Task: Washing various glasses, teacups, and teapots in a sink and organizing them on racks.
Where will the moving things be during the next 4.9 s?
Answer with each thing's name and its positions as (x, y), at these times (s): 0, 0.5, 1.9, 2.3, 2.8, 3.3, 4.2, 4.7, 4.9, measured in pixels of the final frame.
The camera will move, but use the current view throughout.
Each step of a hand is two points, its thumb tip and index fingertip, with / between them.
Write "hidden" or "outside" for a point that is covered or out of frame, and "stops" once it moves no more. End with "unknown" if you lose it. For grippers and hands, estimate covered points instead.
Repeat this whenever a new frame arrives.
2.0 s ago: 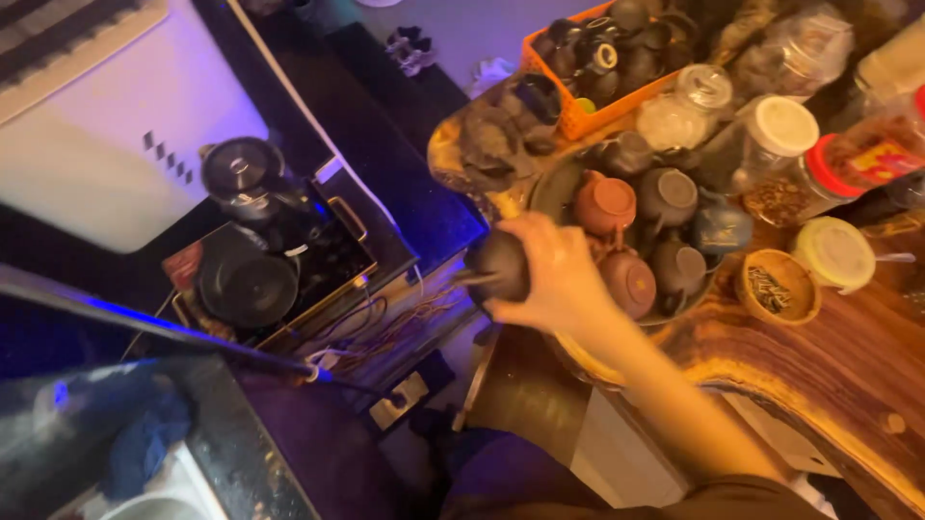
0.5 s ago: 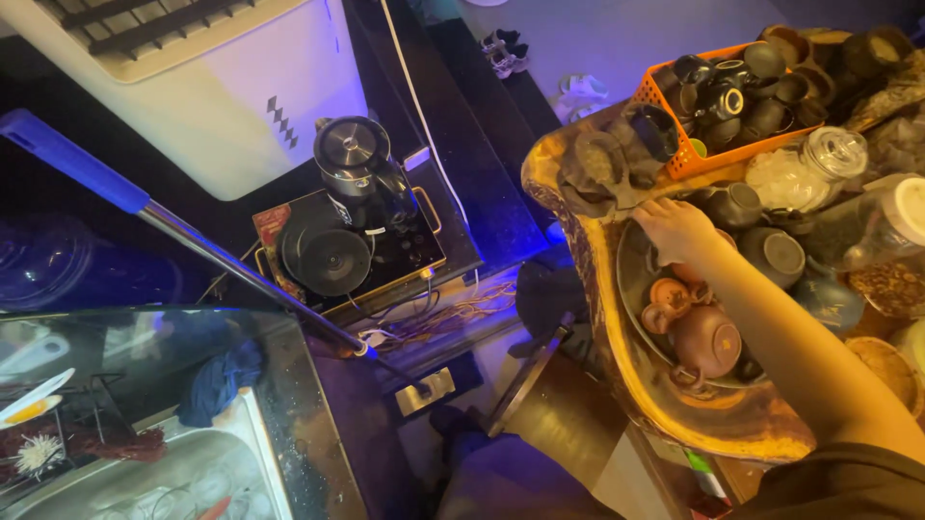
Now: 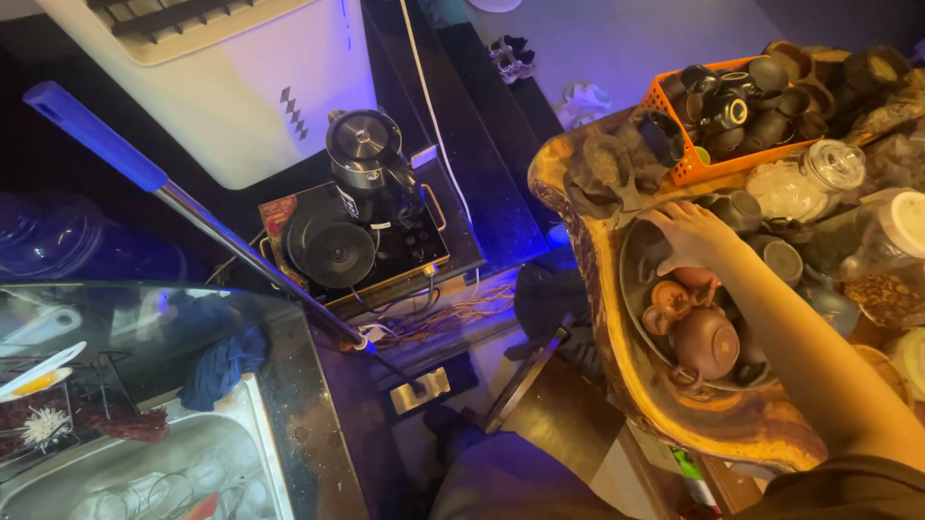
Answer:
stacked dark teacups with green interior: hidden hidden hidden hidden outside (484, 328) (705, 179) (723, 140) (720, 143)
dark teacup with green interior: hidden hidden hidden hidden outside (322, 403) (529, 315) (490, 331) (489, 331)
right hand: (666, 274)/(645, 216) (605, 283)/(591, 238) unknown

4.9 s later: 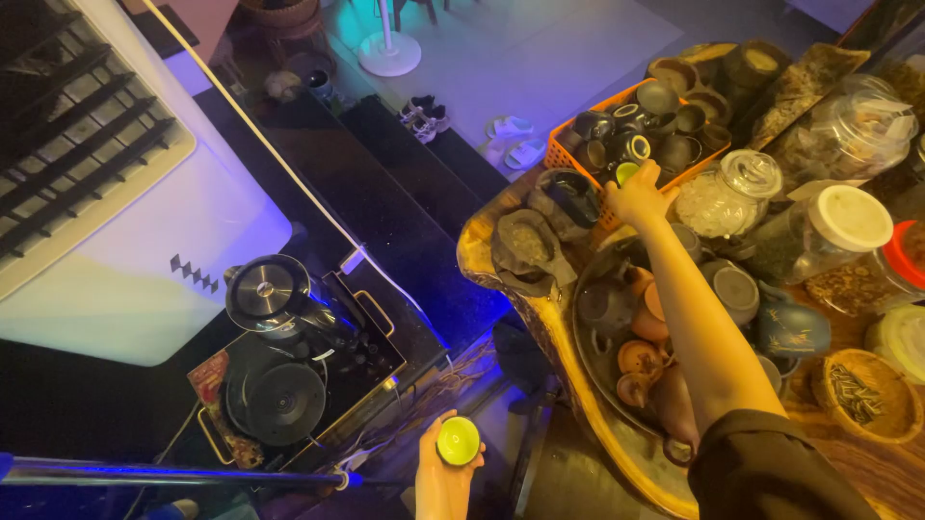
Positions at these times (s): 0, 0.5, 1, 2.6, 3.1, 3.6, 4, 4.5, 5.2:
dark teacup with green interior: (458, 441) (455, 443) (458, 439) (641, 187) (641, 187) (641, 187) hidden hidden hidden
right hand: (607, 182)/(645, 159) (610, 187)/(652, 158) (611, 186)/(650, 171) (786, 404)/(796, 376) outside/(860, 494) (638, 458)/(632, 438) outside unknown

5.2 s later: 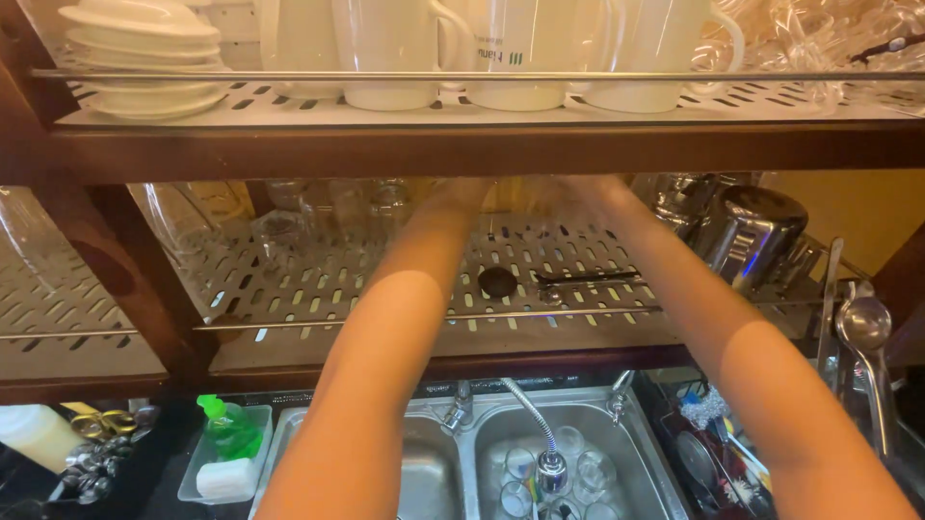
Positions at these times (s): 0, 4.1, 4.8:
right hand: (557, 153)/(554, 134) outside outside

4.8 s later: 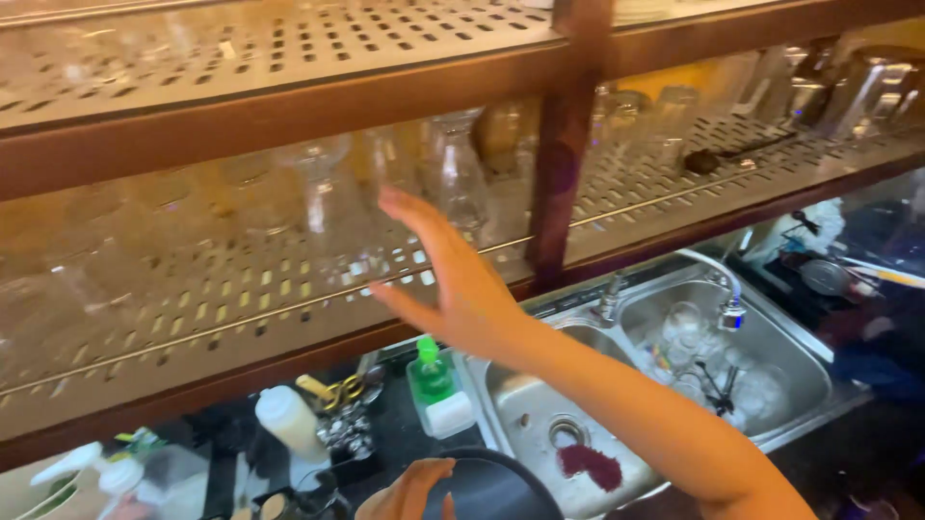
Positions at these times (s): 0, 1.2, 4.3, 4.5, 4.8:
faceted glass tumbler: (668, 127) (812, 101) (203, 226) hidden hidden
left hand: (443, 492)/(445, 460) (601, 151)/(575, 115) (197, 55)/(144, 29) unknown
right hand: (381, 290)/(391, 203) (764, 130)/(789, 80) (153, 271)/(170, 216) (180, 317)/(178, 254) (629, 302)/(619, 291)

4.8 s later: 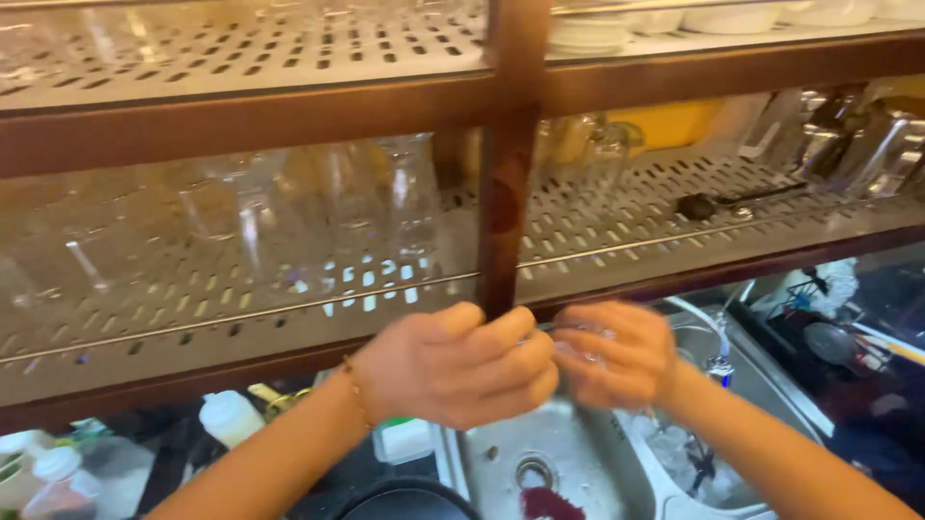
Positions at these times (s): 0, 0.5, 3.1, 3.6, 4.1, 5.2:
tall clear glass: (575, 156) (592, 144) hidden outside hidden hidden
tall clear glass: hidden (546, 150) hidden outside hidden hidden
left hand: (526, 354)/(543, 352) (617, 169)/(565, 123) unknown
right hand: (567, 345)/(553, 332) (579, 107)/(583, 90) unknown

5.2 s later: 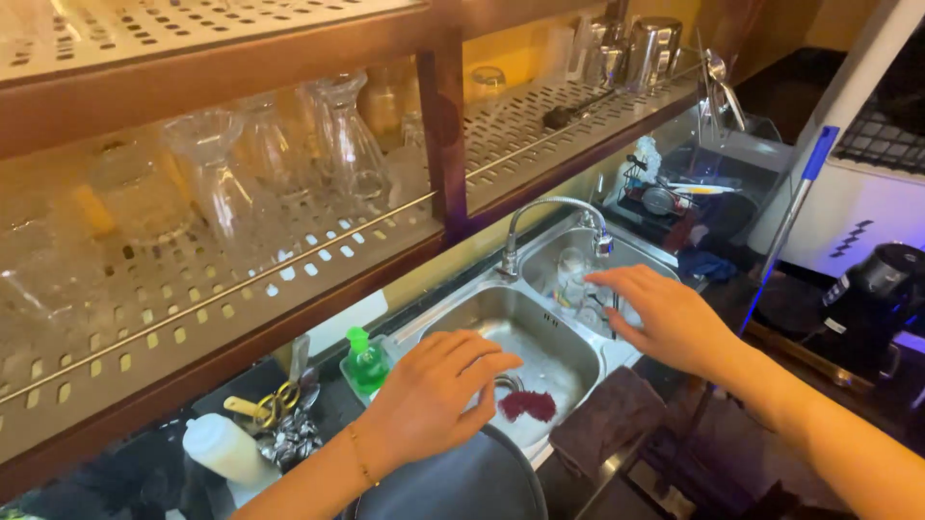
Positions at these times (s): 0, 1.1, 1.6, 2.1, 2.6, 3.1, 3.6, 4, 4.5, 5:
small flared clear glass: (415, 134) (398, 153) (310, 263) outside hidden outside outside outside outside hidden
short clear glass: (487, 91) (495, 91) (410, 187) outside outside outside outside outside outside hidden
left hand: (491, 389)/(513, 362) (431, 156)/(418, 149) (575, 201)/(544, 160) outside unknown
right hand: (608, 317)/(591, 279) (495, 122)/(472, 83) unknown

